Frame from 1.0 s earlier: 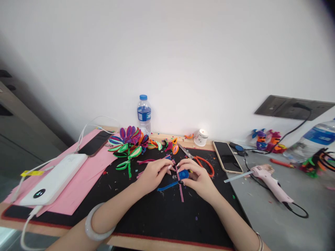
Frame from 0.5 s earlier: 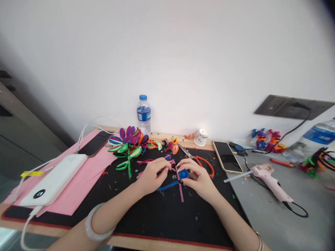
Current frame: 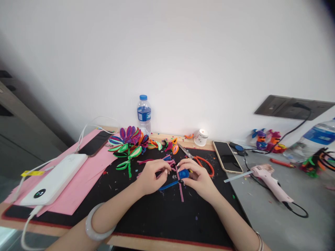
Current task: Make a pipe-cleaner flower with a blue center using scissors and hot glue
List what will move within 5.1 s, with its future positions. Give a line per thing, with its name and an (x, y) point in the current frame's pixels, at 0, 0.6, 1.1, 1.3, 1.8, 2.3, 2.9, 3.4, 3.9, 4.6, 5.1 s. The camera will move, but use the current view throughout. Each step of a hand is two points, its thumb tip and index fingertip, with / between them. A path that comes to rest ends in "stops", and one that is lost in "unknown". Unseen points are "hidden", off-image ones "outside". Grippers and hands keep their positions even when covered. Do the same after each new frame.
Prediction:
blue pipe-cleaner coil with tail: (183, 174) (191, 174) (185, 178) (183, 177) (180, 180) (175, 170) (175, 170) (175, 168) (175, 168) (171, 161) (171, 161)
left hand: (166, 172)/(171, 174) (169, 167)/(172, 164) (169, 166)/(175, 162) (173, 169)/(175, 160) (180, 181)/(178, 164) (174, 170)/(175, 163) (175, 169)/(174, 164) (174, 168)/(174, 165) (174, 168)/(173, 165) (169, 162)/(168, 159) (168, 161)/(168, 158)
right hand: (182, 180)/(180, 173) (190, 179)/(186, 172) (185, 184)/(182, 176) (182, 182)/(179, 176) (178, 188)/(175, 180) (179, 177)/(182, 170) (182, 173)/(183, 171) (187, 172)/(185, 164) (192, 163)/(188, 160) (266, 174)/(271, 170) (260, 175)/(272, 175)

